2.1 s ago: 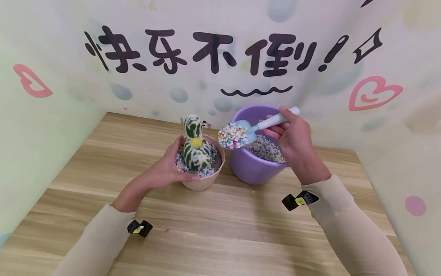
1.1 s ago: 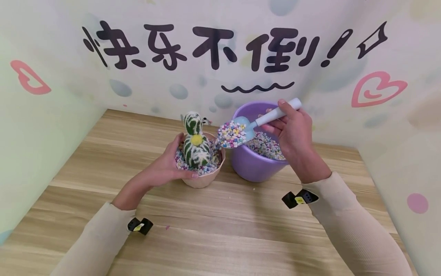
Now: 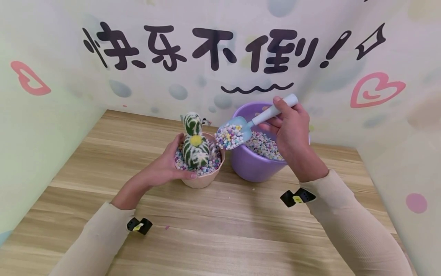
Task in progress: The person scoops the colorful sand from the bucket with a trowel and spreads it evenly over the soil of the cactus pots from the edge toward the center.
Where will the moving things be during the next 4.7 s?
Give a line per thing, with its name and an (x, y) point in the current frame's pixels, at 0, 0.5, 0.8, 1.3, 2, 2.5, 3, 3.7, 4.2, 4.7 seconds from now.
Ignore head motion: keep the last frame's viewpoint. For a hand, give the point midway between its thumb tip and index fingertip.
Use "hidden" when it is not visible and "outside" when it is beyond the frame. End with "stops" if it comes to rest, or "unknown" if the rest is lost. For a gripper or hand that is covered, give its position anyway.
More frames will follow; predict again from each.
light blue trowel: (253, 123) (253, 122) (251, 122) (251, 122) (252, 119) (249, 118) (238, 124) (237, 124) (243, 119) (260, 113)
right hand: (275, 97) (273, 96) (272, 96) (271, 96) (272, 92) (265, 93) (250, 98) (246, 99) (254, 94) (279, 86)

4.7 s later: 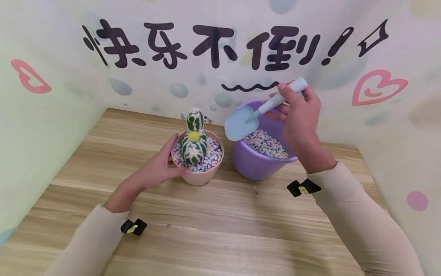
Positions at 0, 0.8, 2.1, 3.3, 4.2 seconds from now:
light blue trowel: (261, 111) (281, 110) (270, 117) (272, 124) (274, 120)
right hand: (280, 84) (303, 87) (271, 101) (281, 102) (297, 100)

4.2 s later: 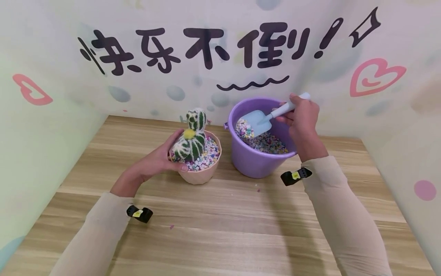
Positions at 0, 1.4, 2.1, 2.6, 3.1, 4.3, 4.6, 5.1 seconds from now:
light blue trowel: (270, 117) (258, 111) (251, 110) (250, 109) (249, 107) (242, 103) (240, 103) (242, 96)
right hand: (292, 95) (278, 90) (267, 85) (266, 83) (266, 80) (256, 78) (252, 77) (256, 65)

